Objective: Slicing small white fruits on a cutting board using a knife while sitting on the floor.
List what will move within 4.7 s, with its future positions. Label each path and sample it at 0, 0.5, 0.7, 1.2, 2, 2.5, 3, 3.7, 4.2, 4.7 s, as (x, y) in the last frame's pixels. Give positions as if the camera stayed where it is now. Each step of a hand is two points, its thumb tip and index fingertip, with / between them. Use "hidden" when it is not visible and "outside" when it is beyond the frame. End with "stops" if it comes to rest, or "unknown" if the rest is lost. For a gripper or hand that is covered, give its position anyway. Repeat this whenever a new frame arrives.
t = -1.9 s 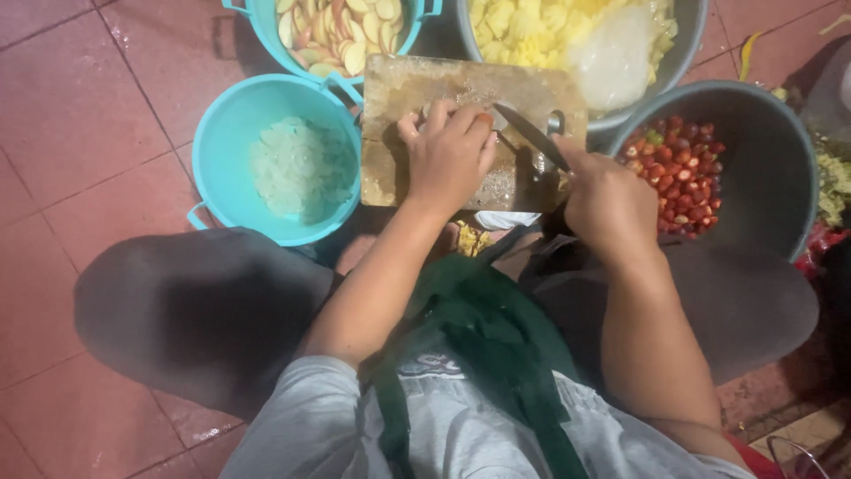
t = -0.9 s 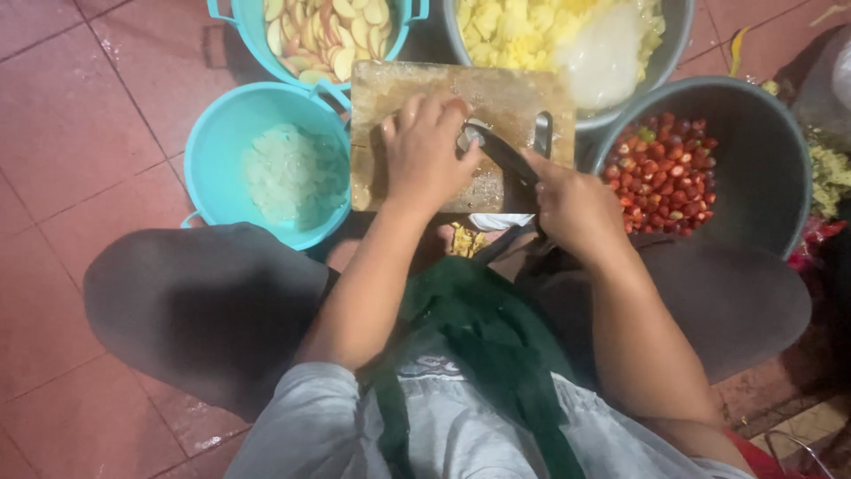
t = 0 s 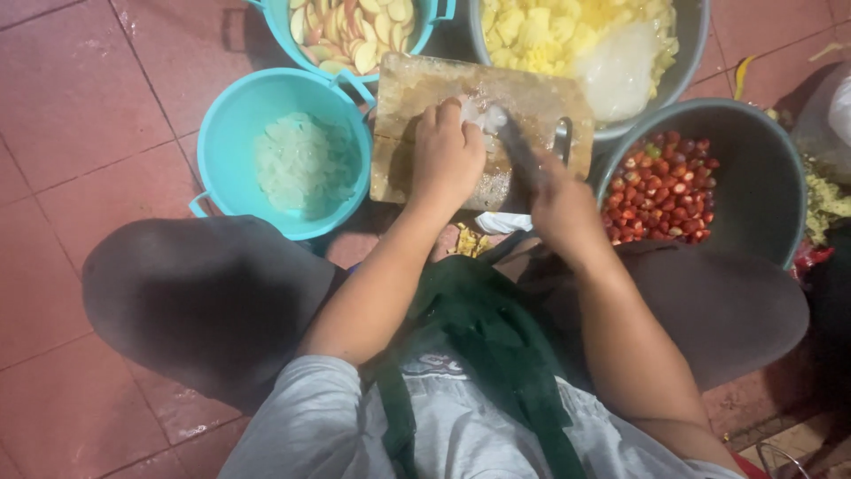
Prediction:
red-handled knife: (532, 173) (511, 170) (512, 165) (549, 158) (521, 192) (526, 171) (523, 126) (545, 134) stops
handful of translucent white fruit slices: (484, 116) (468, 117) (462, 128) hidden hidden hidden hidden hidden hidden hidden
small bunch of translucent white fruit slices: hidden (488, 155) (488, 155) (488, 155) (490, 145) (482, 124) (335, 91) hidden hidden hidden
left hand: (468, 124)/(462, 101) (436, 102)/(463, 93) (431, 100)/(462, 99) (297, 81)/(303, 72) (481, 157)/(483, 121) (487, 137)/(480, 109) (345, 94)/(345, 84) (313, 120)/(296, 100) (318, 64)/(293, 47) (418, 64)/(406, 37)
right hand: (544, 184)/(542, 150) (520, 189)/(518, 147) (523, 187)/(523, 143) (558, 170)/(559, 133) (527, 193)/(530, 187) (531, 179)/(534, 171) (513, 157)/(522, 126) (492, 144)/(485, 141) outside (622, 83)/(628, 74)

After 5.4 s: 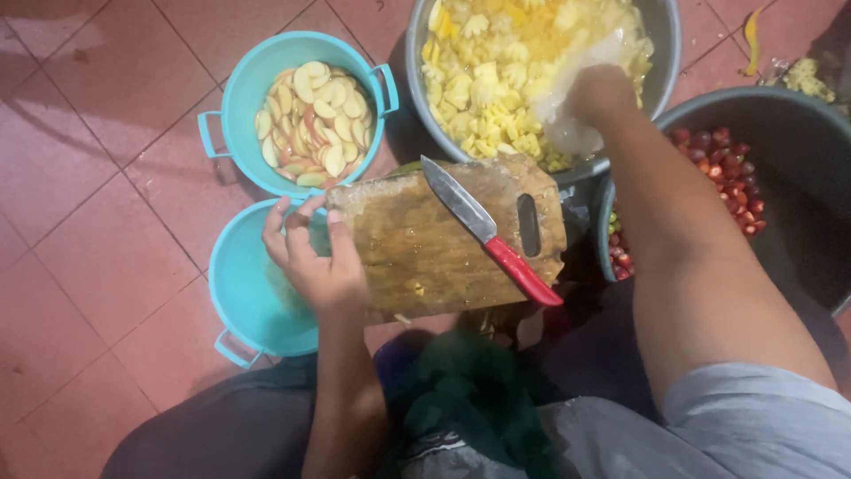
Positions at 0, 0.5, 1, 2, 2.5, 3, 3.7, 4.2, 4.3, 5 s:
red-handled knife: (489, 237) (489, 237) (489, 237) (489, 237) (489, 237) (489, 237) (468, 215) (432, 255) (430, 256) (452, 246)
left hand: (337, 217)/(319, 203) (340, 215)/(323, 201) (340, 214)/(326, 200) (341, 216)/(324, 201) (349, 213)/(336, 198) (407, 237)/(388, 208) (389, 227)/(380, 212) (398, 228)/(385, 219) (398, 228)/(385, 220) (398, 223)/(383, 203)
right hand: (569, 107)/(582, 100) (579, 114)/(586, 110) (582, 89)/(583, 95) (585, 90)/(590, 94) (528, 70)/(526, 79) (446, 212)/(415, 196) (487, 235)/(480, 192) (461, 281)/(442, 238) (461, 286)/(441, 241) (472, 262)/(453, 221)

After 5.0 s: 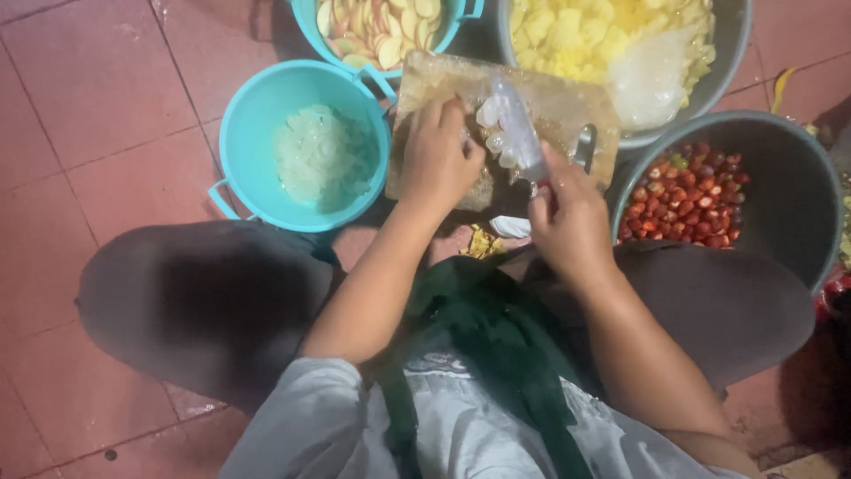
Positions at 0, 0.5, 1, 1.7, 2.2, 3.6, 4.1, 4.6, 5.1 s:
red-handled knife: (535, 170) (529, 182) (509, 179) (508, 175) (494, 173) (528, 185) (545, 194) (537, 193) (516, 188)
translucent white fruit: (488, 113) (472, 123) (456, 132) (454, 128) hidden (461, 115) stops
translucent white fruit: (496, 141) (496, 141) hidden hidden hidden (475, 158) (482, 152) (476, 160) hidden
left hand: (470, 141)/(465, 113) (472, 147)/(474, 126) (458, 138)/(458, 119) (457, 128)/(454, 113) (456, 123)/(452, 116) (470, 159)/(471, 144) stops
right hand: (537, 199)/(538, 149) (537, 201)/(539, 154) (519, 207)/(518, 160) (518, 207)/(515, 159) (513, 210)/(509, 159) (543, 209)/(532, 164) (563, 217)/(553, 179) (553, 220)/(541, 176) (532, 223)/(524, 174)

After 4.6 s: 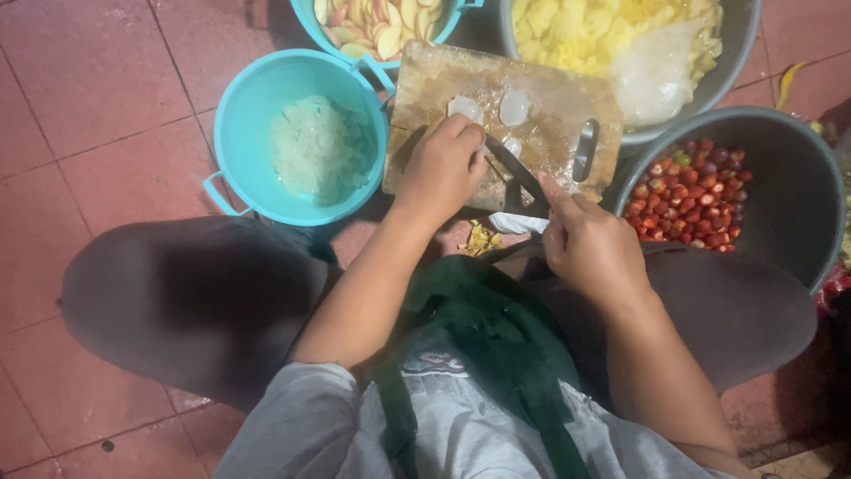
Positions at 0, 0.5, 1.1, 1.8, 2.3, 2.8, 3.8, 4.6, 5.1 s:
red-handled knife: (539, 192) (518, 187) (572, 177) (564, 173) (558, 184) (576, 184) (584, 174) (559, 155) (543, 128)
translucent white fruit: (513, 108) (513, 108) (520, 113) (511, 121) (505, 126) (507, 117) (514, 118) (505, 140) hidden
translucent white fruit: (512, 146) (512, 146) (512, 146) (512, 146) (512, 146) (507, 146) (490, 138) (503, 154) hidden
left hand: (478, 154)/(479, 143) (475, 152)/(474, 143) (499, 137)/(508, 115) (510, 130)/(513, 112) (502, 126)/(502, 116) (495, 151)/(502, 142) (483, 151)/(480, 111) (513, 154)/(496, 100) (494, 125)/(500, 109)
right hand: (554, 220)/(543, 174) (533, 221)/(526, 171) (579, 203)/(581, 164) (575, 204)/(567, 156) (566, 202)/(559, 163) (592, 206)/(579, 172) (592, 200)/(587, 161) (562, 173)/(568, 133) (546, 171)/(556, 128)

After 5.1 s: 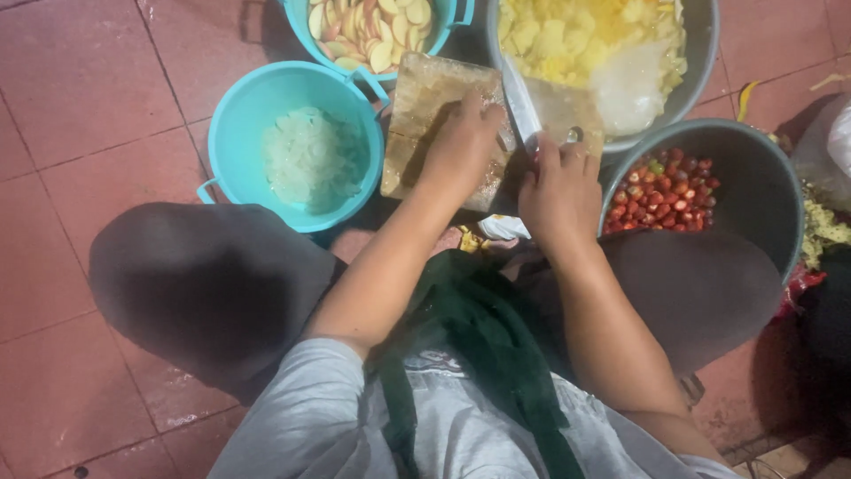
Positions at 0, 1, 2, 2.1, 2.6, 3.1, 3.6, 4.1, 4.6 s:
red-handled knife: (531, 136) (500, 121) stops
left hand: (483, 134)/(489, 119) (422, 131)/(412, 104) (467, 160)/(478, 141) (467, 159)/(478, 141) (474, 157)/(480, 142) (468, 158)/(478, 138) (470, 158)/(475, 138) stops
right hand: (533, 178)/(542, 137) (478, 160)/(463, 136) (486, 175)/(482, 151) (489, 173)/(488, 153) (526, 148)/(505, 131) (497, 157)/(491, 142) (508, 148)/(505, 132) (495, 163)/(488, 150) (489, 150)/(487, 141)

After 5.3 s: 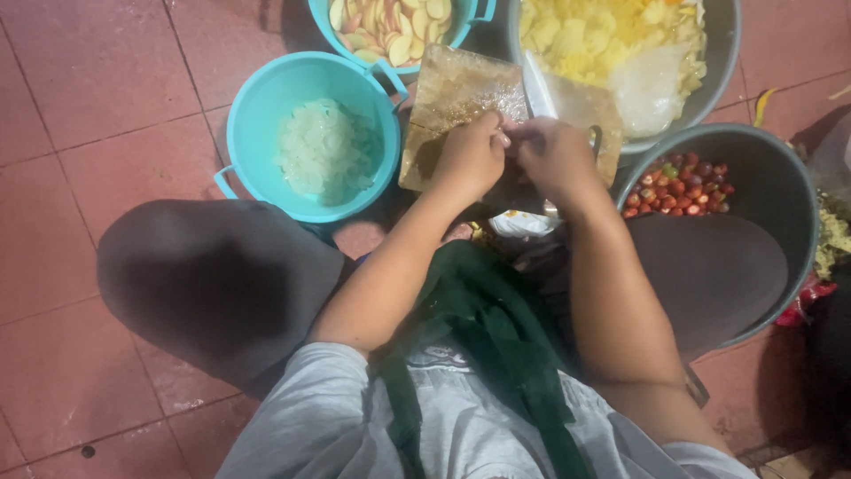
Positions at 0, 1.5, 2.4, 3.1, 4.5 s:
left hand: (498, 137)/(506, 128) (479, 129)/(477, 102) (408, 94)/(391, 69) (417, 93)/(396, 69) (465, 115)/(453, 90)
right hand: (521, 143)/(515, 134) (643, 23)/outside (633, 116)/(656, 110) (631, 125)/(648, 121) (596, 107)/(593, 101)

